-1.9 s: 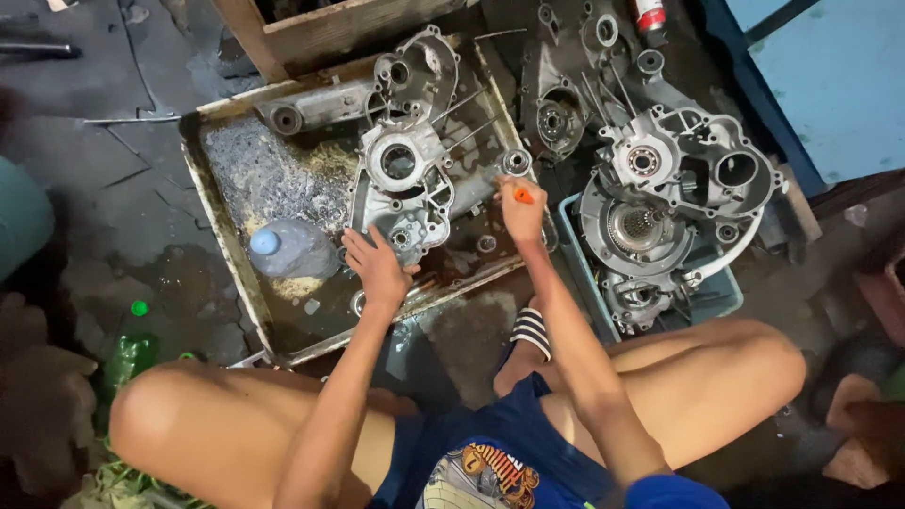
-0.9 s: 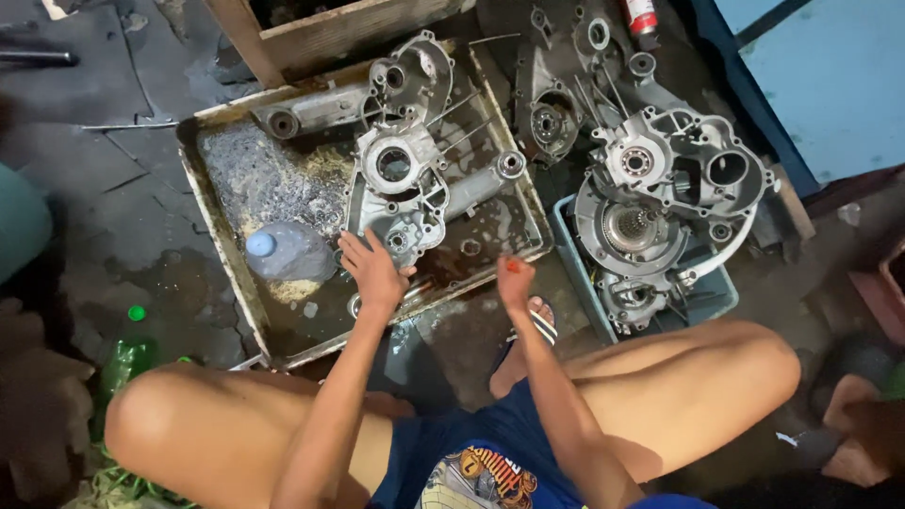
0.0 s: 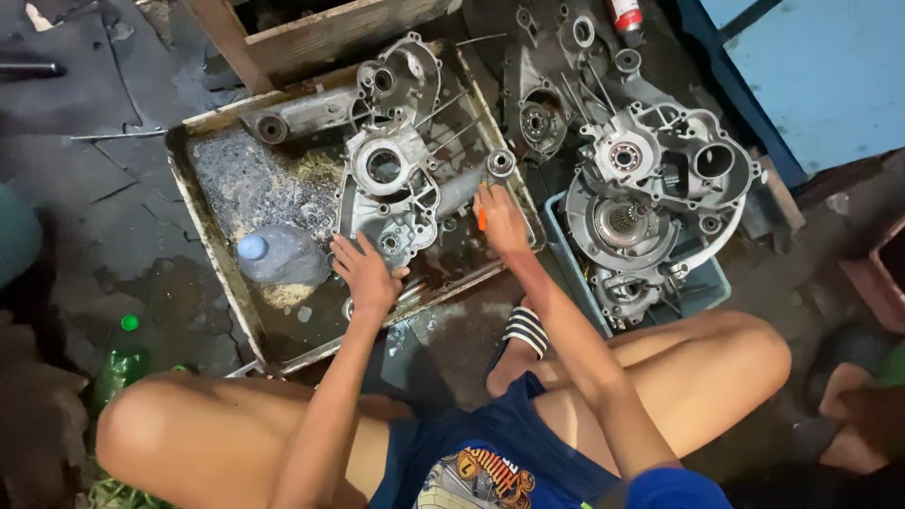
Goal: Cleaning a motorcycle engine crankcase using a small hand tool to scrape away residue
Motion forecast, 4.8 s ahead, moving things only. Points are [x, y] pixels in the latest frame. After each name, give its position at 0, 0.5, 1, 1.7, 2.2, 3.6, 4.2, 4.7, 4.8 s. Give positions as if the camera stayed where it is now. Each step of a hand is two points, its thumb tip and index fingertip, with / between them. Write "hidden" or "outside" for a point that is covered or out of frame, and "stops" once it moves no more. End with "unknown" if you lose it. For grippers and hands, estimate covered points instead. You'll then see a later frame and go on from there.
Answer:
orange-handled cleaning brush: [481, 209] [479, 210] [497, 215] [508, 251] [542, 208] [528, 226] [526, 217] [534, 208] [540, 198]
right hand: [477, 196]/[481, 187] [477, 195]/[481, 182] [490, 200]/[490, 191] [497, 242]/[496, 252] [545, 196]/[534, 188] [527, 217]/[521, 215] [526, 203]/[520, 204] [536, 195]/[526, 189] [540, 184]/[530, 179]

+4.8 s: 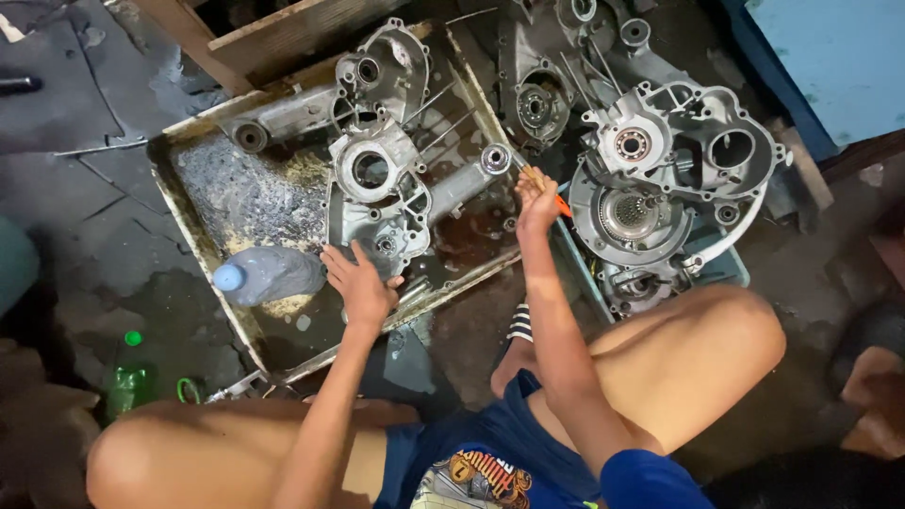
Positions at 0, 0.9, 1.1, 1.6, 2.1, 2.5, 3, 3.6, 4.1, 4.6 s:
orange-handled cleaning brush: [544, 189] [549, 186] [535, 192] [504, 243] [483, 243] [439, 235] [426, 191] [426, 168] [412, 174] [426, 174]
left hand: [403, 287]/[353, 248] [404, 288]/[354, 249] [403, 287]/[354, 249] [402, 287]/[354, 248] [404, 288]/[350, 249] [405, 285]/[343, 253] [402, 288]/[338, 261] [401, 293]/[337, 268] [384, 294]/[321, 276] [391, 298]/[329, 278]
right hand: [544, 175]/[532, 170] [547, 168]/[539, 175] [534, 175]/[525, 177] [499, 231]/[497, 240] [485, 232]/[471, 230] [428, 222]/[425, 236] [409, 188]/[422, 207] [411, 170]/[427, 188] [397, 178]/[425, 192] [409, 179]/[434, 195]

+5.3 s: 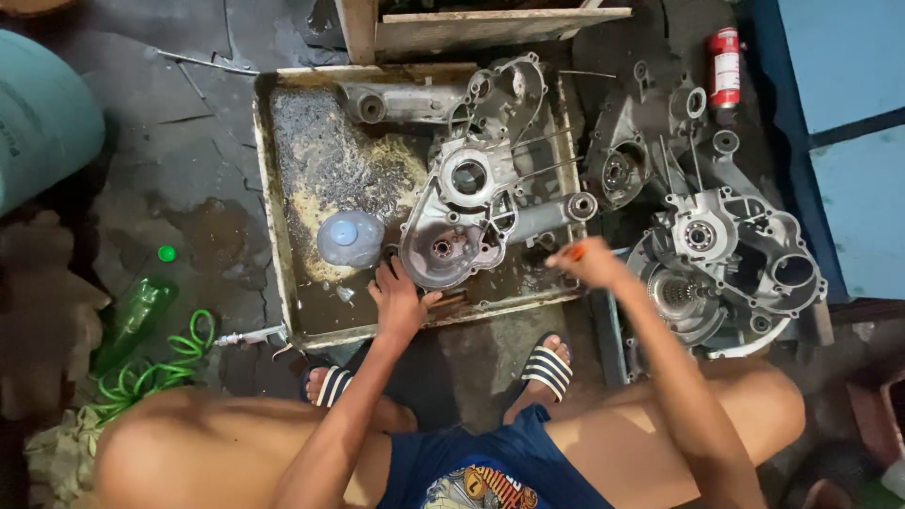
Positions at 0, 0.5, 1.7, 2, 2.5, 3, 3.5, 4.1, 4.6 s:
orange-handled cleaning brush: [568, 254] [510, 294] [513, 215] [511, 214] [507, 214] [499, 234] [493, 245] stops
right hand: [557, 271]/[561, 276] [499, 299]/[502, 297] [508, 228]/[505, 225] [503, 231]/[503, 228] [497, 232]/[497, 229] [486, 244]/[489, 240] [485, 257]/[486, 251] [498, 244]/[488, 244] [493, 248]/[489, 250]

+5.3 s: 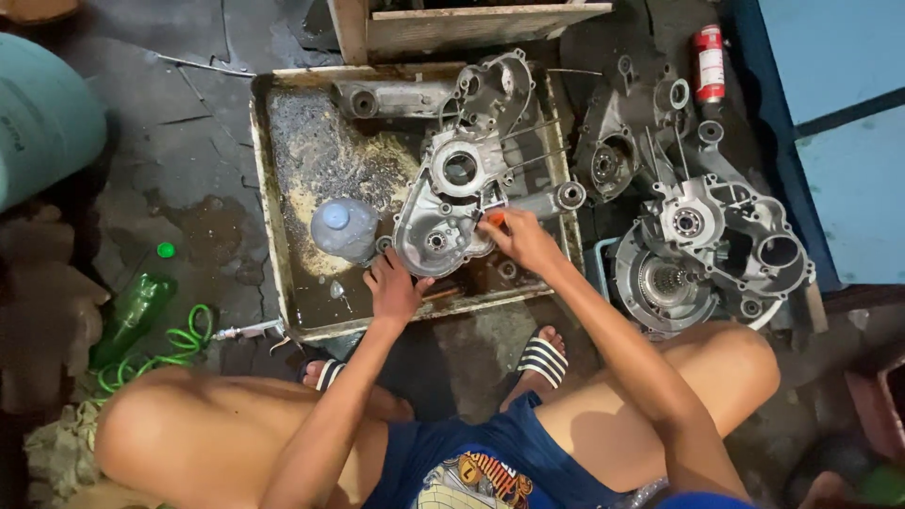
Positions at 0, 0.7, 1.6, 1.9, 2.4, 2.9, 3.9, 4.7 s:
orange-handled cleaning brush: [491, 219] [491, 215] [493, 211] [490, 218] [513, 210] [519, 290] [435, 238] [430, 228]
right hand: [478, 230]/[483, 230] [483, 228]/[488, 228] [481, 223]/[488, 223] [476, 233]/[481, 233] [499, 215]/[498, 211] [519, 288]/[514, 276] [426, 240]/[425, 224] [415, 225]/[418, 217]

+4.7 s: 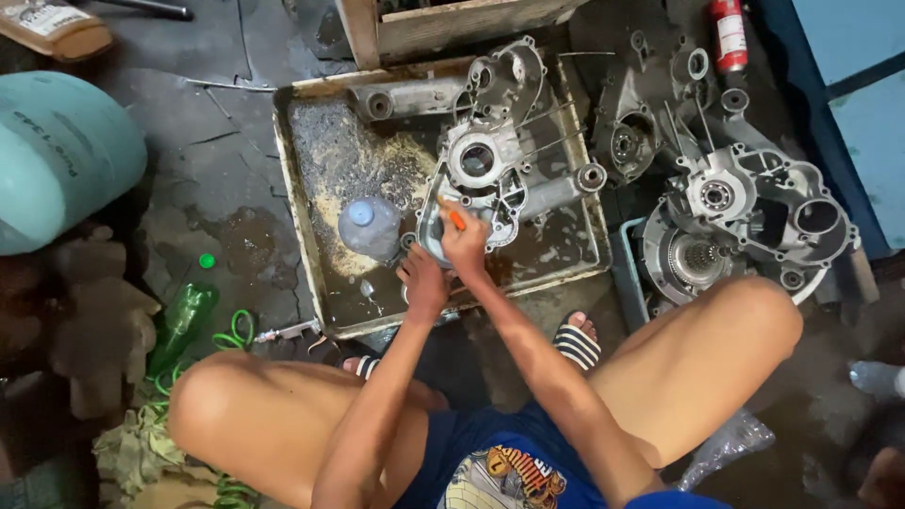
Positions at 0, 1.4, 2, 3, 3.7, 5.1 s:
left hand: [454, 278]/[413, 246] [459, 272]/[414, 245] [461, 273]/[415, 245] [456, 276]/[415, 246] [432, 270]/[420, 255] [428, 268]/[417, 249]
right hand: [438, 213]/[440, 205] [448, 219]/[444, 208] [452, 240]/[449, 232] [439, 215]/[438, 213] [439, 231]/[440, 235] [443, 213]/[445, 217]

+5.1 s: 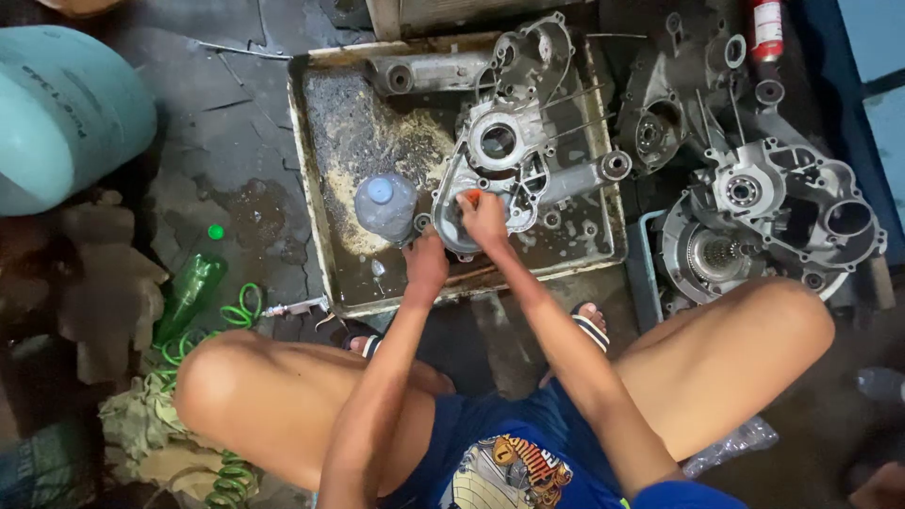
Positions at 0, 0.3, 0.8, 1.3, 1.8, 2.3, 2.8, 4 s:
right hand: [458, 196]/[459, 201] [461, 203]/[465, 209] [458, 217]/[462, 220] [472, 220]/[467, 224] [471, 222]/[464, 226] [474, 215]/[471, 223] [463, 220]/[463, 224] [445, 216]/[453, 220]

